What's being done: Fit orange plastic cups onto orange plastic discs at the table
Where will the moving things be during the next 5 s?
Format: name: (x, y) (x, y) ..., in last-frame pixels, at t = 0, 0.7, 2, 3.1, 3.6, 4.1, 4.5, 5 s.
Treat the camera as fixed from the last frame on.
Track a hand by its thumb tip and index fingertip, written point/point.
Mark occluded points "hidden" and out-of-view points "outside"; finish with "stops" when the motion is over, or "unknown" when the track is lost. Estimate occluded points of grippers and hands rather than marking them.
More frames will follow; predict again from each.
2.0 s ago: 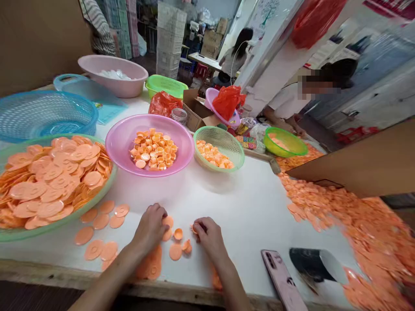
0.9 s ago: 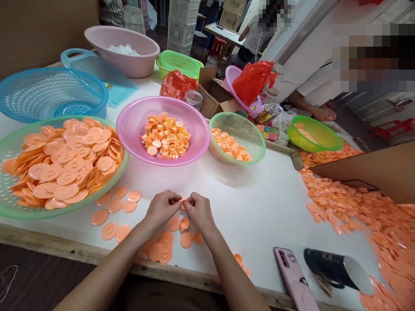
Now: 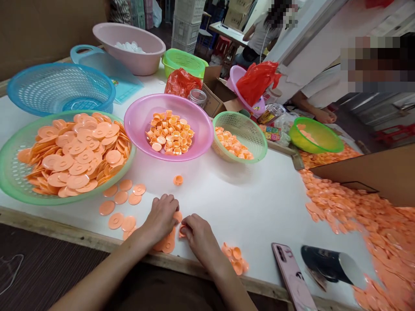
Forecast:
orange plastic cup: (182, 232) (180, 204) hidden hidden hidden hidden hidden hidden
orange plastic disc: (178, 217) (177, 205) hidden hidden hidden hidden hidden hidden
orange plastic cup: hidden hidden (200, 233) (189, 209) (190, 209) hidden hidden hidden
orange plastic disc: (189, 232) (189, 232) (189, 232) (187, 210) (188, 210) hidden hidden hidden
orange plastic cup: hidden hidden hidden hidden hidden hidden (213, 232) (203, 209)
orange plastic disc: hidden hidden hidden hidden hidden hidden (188, 211) (198, 207)
left hand: (173, 217)/(177, 214) (180, 207)/(182, 202) (174, 137)/(171, 128) (189, 210)/(191, 209) (187, 205)/(186, 211) (148, 198)/(150, 184) (183, 227)/(189, 204) (194, 208)/(194, 209)
right hand: (187, 229)/(182, 231) (185, 204)/(185, 207) (202, 232)/(201, 232) (195, 210)/(195, 214) (193, 208)/(190, 209) (235, 235)/(234, 227) (214, 232)/(211, 226) (206, 208)/(205, 209)

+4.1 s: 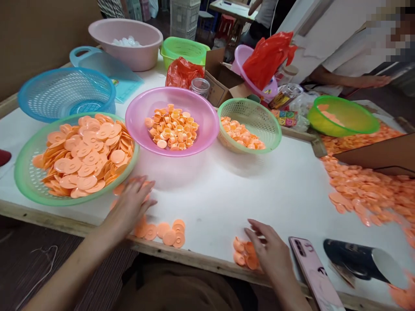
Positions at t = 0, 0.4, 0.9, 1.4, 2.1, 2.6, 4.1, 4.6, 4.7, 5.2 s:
orange plastic cup: hidden (223, 227) (212, 205) (207, 200) (206, 195) hidden hidden hidden hidden hidden
orange plastic disc: hidden (197, 206) (206, 202) (203, 201) (204, 196) hidden hidden hidden hidden hidden
orange plastic cup: hidden hidden hidden hidden hidden (207, 223) (211, 210) (211, 211) (205, 186) hidden
orange plastic disc: hidden hidden hidden hidden hidden (188, 196) (208, 212) (209, 212) (203, 187) hidden
orange plastic cup: hidden hidden hidden hidden hidden hidden hidden (216, 239) (216, 239) (219, 230)
left hand: (155, 195)/(157, 181) (193, 222)/(197, 199) (203, 203)/(203, 204) (195, 199)/(202, 203) (202, 197)/(202, 202) (177, 144)/(174, 138) (206, 206)/(211, 209) (206, 206)/(209, 211) (200, 184)/(203, 189) (191, 203)/(194, 200)
right hand: (247, 230)/(246, 222) (225, 227)/(222, 221) (215, 203)/(215, 204) (210, 199)/(210, 202) (208, 197)/(209, 200) (208, 223)/(205, 223) (214, 214)/(206, 217) (215, 216)/(208, 215) (226, 220)/(219, 216) (222, 230)/(214, 220)

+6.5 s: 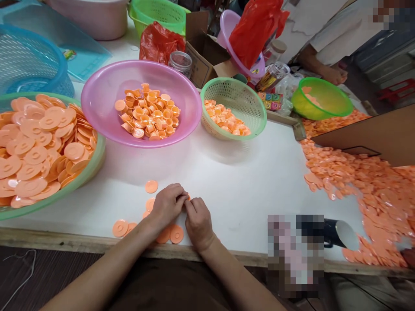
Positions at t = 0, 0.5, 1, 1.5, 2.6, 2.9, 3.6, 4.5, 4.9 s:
orange plastic cup: (188, 197) (148, 135) hidden hidden hidden hidden hidden hidden hidden
orange plastic disc: (186, 198) (149, 136) hidden hidden hidden hidden hidden hidden hidden
orange plastic cup: (203, 243) (203, 243) (201, 236) (205, 226) (188, 199) (188, 197) hidden hidden hidden
orange plastic disc: (151, 186) (151, 186) (163, 182) (184, 185) (185, 199) (186, 197) hidden hidden hidden
orange plastic cup: hidden (216, 248) (216, 248) (216, 248) hidden hidden hidden (206, 210) (197, 204)
orange plastic disc: hidden (161, 208) (161, 208) (161, 208) (161, 208) (161, 208) (161, 208) (189, 200) (188, 200)
left hand: (185, 193)/(186, 200) (146, 131)/(150, 129) (160, 188)/(160, 188) (182, 186)/(182, 191) (182, 200)/(187, 198) (185, 196)/(188, 200) (147, 176)/(146, 174) (183, 201)/(187, 200) (186, 201)/(188, 200)
right hand: (189, 204)/(183, 203) (206, 213)/(201, 214) (201, 224)/(195, 225) (207, 216)/(202, 219) (193, 206)/(185, 210) (190, 206)/(182, 206) (212, 241)/(208, 236) (204, 203)/(205, 208) (197, 202)/(199, 201)

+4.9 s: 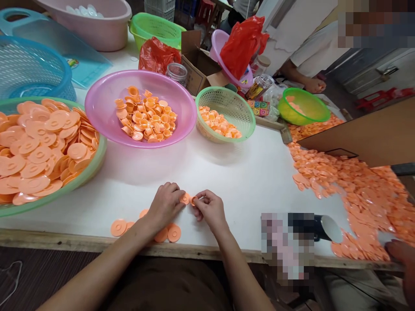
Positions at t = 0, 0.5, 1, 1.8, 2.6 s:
small green mesh basket: (226, 114) (226, 114) (226, 114) (230, 115) (223, 169)
orange plastic cup: (194, 201) (187, 194) (184, 196) hidden hidden
left hand: (183, 200)/(185, 199) (182, 195)/(185, 198) (180, 193)/(180, 199) (158, 207)/(161, 204) (160, 155)/(179, 156)
right hand: (194, 199)/(195, 199) (188, 197)/(191, 200) (187, 192)/(184, 194) (241, 137)/(237, 136) (234, 195)/(230, 187)

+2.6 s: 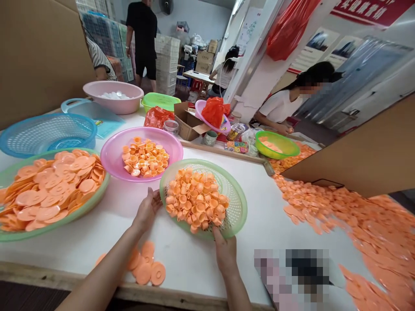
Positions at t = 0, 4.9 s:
small green mesh basket: (203, 199) (229, 160)
left hand: (151, 187)/(167, 188) (63, 190)/(58, 180)

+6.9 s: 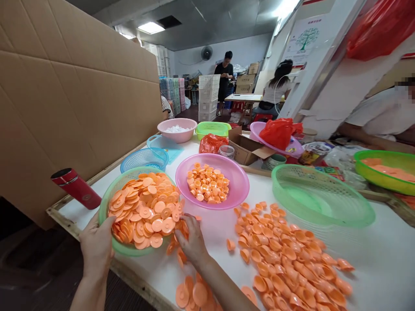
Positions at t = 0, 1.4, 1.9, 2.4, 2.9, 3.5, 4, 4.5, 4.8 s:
large green basket of orange discs: (140, 210) (128, 215) stops
orange plastic cup: hidden hidden hidden (272, 273) (243, 263) (241, 258) hidden hidden hidden
orange plastic disc: hidden hidden (226, 230) (235, 244) (238, 263) (239, 261) hidden hidden hidden
orange plastic cup: hidden hidden hidden hidden hidden hidden hidden (244, 252) (252, 261)
right hand: (180, 231)/(180, 218) (255, 255)/(245, 249) (258, 281)/(250, 280) (273, 271)/(270, 274) (249, 261)/(245, 265) (247, 260)/(243, 266) (253, 245)/(251, 247) (248, 250)/(245, 253) (259, 256)/(257, 261)

